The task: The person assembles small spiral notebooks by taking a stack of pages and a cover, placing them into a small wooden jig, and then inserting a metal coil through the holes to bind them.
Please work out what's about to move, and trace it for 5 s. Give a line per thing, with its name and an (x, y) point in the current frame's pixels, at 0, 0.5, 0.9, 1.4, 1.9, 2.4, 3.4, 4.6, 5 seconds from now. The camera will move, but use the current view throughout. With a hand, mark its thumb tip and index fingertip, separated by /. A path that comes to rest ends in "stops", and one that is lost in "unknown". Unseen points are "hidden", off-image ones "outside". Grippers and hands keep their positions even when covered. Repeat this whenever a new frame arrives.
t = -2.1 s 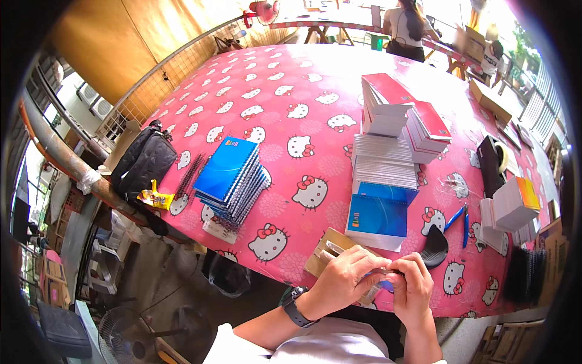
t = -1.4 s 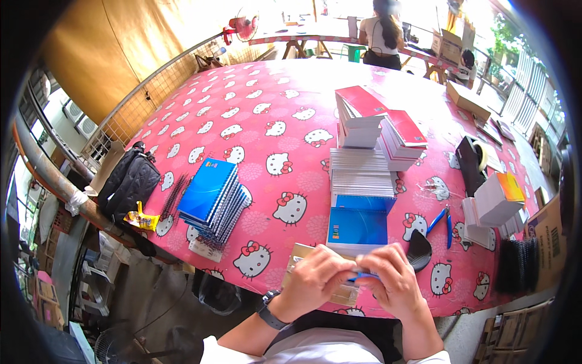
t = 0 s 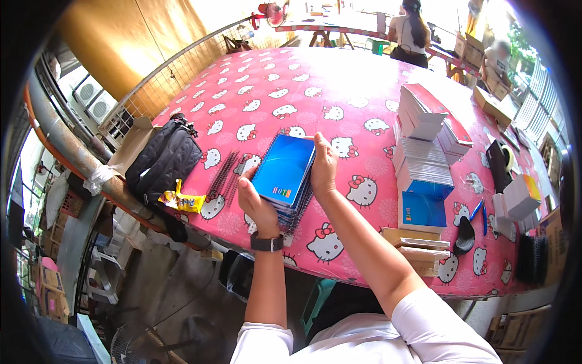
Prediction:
blue spiral notebook: (284, 169) (287, 172) (281, 175) (278, 174) (278, 173) (266, 172) (261, 171) (259, 174) (255, 172)
stack of blue spiral notebooks: (288, 187) (289, 187) (286, 188) (282, 188) (283, 188) (274, 186) (269, 186) stops
left hand: (238, 178)/(257, 166) (234, 178)/(249, 167) (223, 197)/(258, 189) (221, 199)/(257, 199) (226, 201)/(253, 188) (216, 198)/(249, 180) (218, 207)/(238, 184) (220, 187)/(229, 172) (207, 197)/(234, 181)
right hand: (318, 132)/(304, 137) (323, 142)/(311, 156) (327, 150)/(311, 161) (319, 152)/(304, 160) (323, 154)/(306, 168) (315, 153)/(300, 163) (314, 155)/(298, 158) (284, 143)/(285, 154) (307, 146)/(292, 155)

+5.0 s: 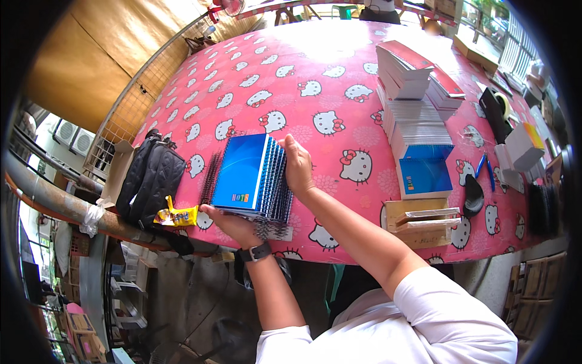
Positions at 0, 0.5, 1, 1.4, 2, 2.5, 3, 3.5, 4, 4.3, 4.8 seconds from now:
left hand: (200, 208)/(223, 184) (209, 213)/(234, 203) (231, 199)/(205, 208) (204, 212)/(231, 197) (208, 181)/(238, 169) (230, 179)/(246, 169) (192, 177)/(223, 156) (177, 187)/(175, 167) (405, 190)/(408, 182) (421, 196)/(423, 176) (421, 196)/(423, 177)
right hand: (288, 132)/(276, 144) (281, 132)/(283, 153) (281, 129)/(281, 150) (296, 220)/(290, 217) (282, 190)/(297, 170) (280, 171)/(302, 165) (267, 176)/(287, 161) (280, 226)/(276, 183) unknown

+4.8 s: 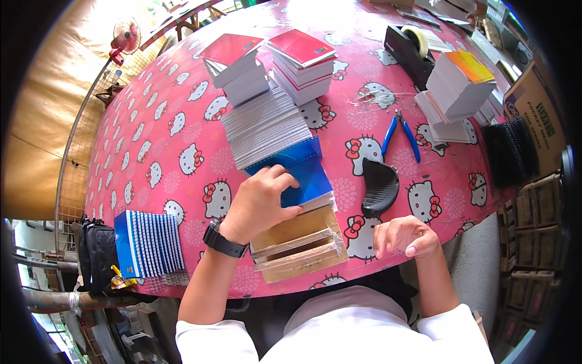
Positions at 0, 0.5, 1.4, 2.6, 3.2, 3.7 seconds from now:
blue spiral notebook: (296, 185) (297, 183) (321, 232) (285, 251) (270, 256) (281, 257)
slotted wooden jig: (298, 246) (298, 246) (298, 246) (290, 249) (281, 254) (287, 256)
black metal coil: hidden hidden hidden hidden (485, 137) (394, 201)
left hand: (298, 209)/(292, 187) (299, 204)/(294, 185) (321, 271)/(324, 258) (248, 250)/(240, 229) (237, 248)/(238, 240) (236, 247)/(234, 222)
right hand: (413, 257)/(392, 250) (408, 254)/(387, 244) (345, 243)/(336, 213) (334, 235)/(331, 220) (480, 135)/(481, 134) (397, 210)/(389, 193)

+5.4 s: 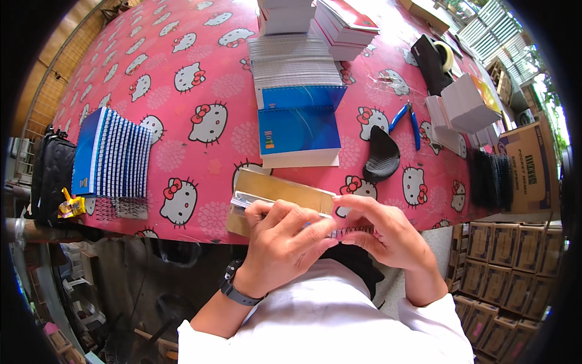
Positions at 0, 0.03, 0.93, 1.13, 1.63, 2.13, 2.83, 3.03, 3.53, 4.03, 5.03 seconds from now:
blue spiral notebook: (284, 213) (285, 213) (280, 219) (280, 219) (287, 222) (273, 219) (271, 210) (270, 209) (287, 219) (310, 229) (95, 147)
black rubber pad: (381, 156) (381, 156) (369, 162) (369, 168) (351, 231) (327, 201) (295, 211) (285, 220) (367, 149) (386, 171) (372, 166)
black metal coil: (356, 230) (356, 232) (353, 247) (347, 245) (328, 240) (309, 235) (272, 214) (257, 207) (298, 220) (325, 228) hidden
left hand: (328, 236)/(331, 224) (329, 239)/(332, 227) (332, 248)/(331, 232) (329, 251)/(332, 234) (305, 237)/(296, 216) (269, 226)/(258, 188) (261, 216)/(239, 188) (259, 214)/(238, 186) (262, 210)/(252, 186) (310, 230)/(309, 217) (105, 101)/(109, 106)
right hand: (344, 232)/(336, 196) (343, 234)/(335, 200) (361, 188)/(372, 146) (363, 204)/(370, 155) (370, 264)/(345, 215) (337, 249)/(326, 199) (317, 250)/(301, 201) (306, 245)/(291, 194) (351, 173)/(369, 140) (310, 239)/(324, 217) (360, 175)/(374, 139)

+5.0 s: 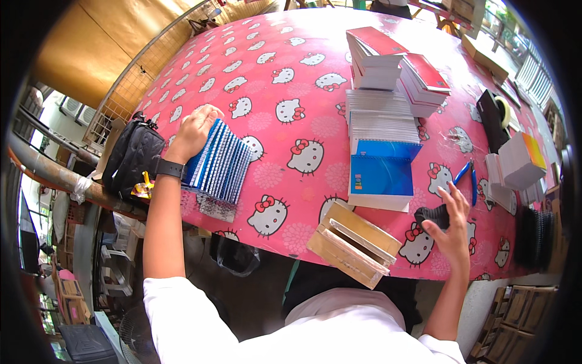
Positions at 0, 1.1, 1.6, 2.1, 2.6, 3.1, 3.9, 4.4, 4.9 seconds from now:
blue spiral notebook: (381, 176) (380, 173) (380, 157) (388, 248) (357, 251) (357, 251) (361, 249) (369, 250) (371, 250)
black metal coil: hidden hidden hidden hidden hidden hidden (528, 232) (442, 254) (442, 267)
left hand: (214, 110)/(214, 115) (369, 195)/(379, 177) (369, 166)/(380, 157) (359, 254)/(363, 219) (333, 239)/(331, 202) (337, 238)/(330, 208) (381, 267)/(383, 251) (374, 259)/(386, 254) (399, 271)/(405, 253)
right hand: (423, 223)/(440, 193) (419, 217)/(420, 210) (422, 216)/(423, 208) (407, 263)/(418, 244) (384, 279)/(407, 242) (510, 210)/(509, 209) (525, 239)/(527, 227) (443, 260)/(440, 243) (431, 272)/(429, 260)

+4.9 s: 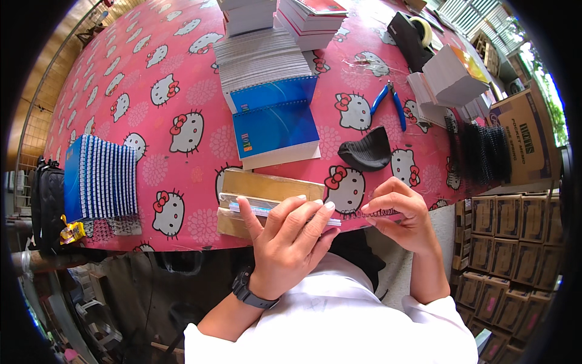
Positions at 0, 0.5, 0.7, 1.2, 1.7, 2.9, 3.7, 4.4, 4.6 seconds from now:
blue spiral notebook: (287, 216) (284, 215) (284, 215) (282, 219) (282, 220) (272, 212) (262, 204) (291, 215) (285, 214)
slotted wooden jig: (270, 207) (270, 207) (271, 207) (269, 207) (266, 208) (260, 212) (257, 212) (265, 212) (265, 212)
black rubber pad: (366, 151) (366, 151) (366, 151) (366, 151) (367, 211) (312, 212) (264, 203) (362, 135) (362, 135)
black metal coil: (384, 212) (370, 211) (365, 220) (359, 243) (343, 229) (312, 229) (307, 221) (313, 212) (307, 214)
left hand: (330, 231)/(329, 210) (330, 220)/(329, 199) (330, 222)/(329, 198) (335, 233)/(330, 224) (310, 231)/(302, 197) (251, 216)/(236, 192) (250, 216)/(236, 190) (293, 216)/(285, 207) (291, 217)/(286, 210)
right hand: (371, 220)/(363, 209) (366, 217)/(359, 210) (363, 223)/(352, 212) (364, 169)/(380, 134) (396, 225)/(351, 202) (337, 236)/(302, 195) (296, 223)/(275, 187) (303, 225)/(304, 201) (294, 228)/(301, 207)

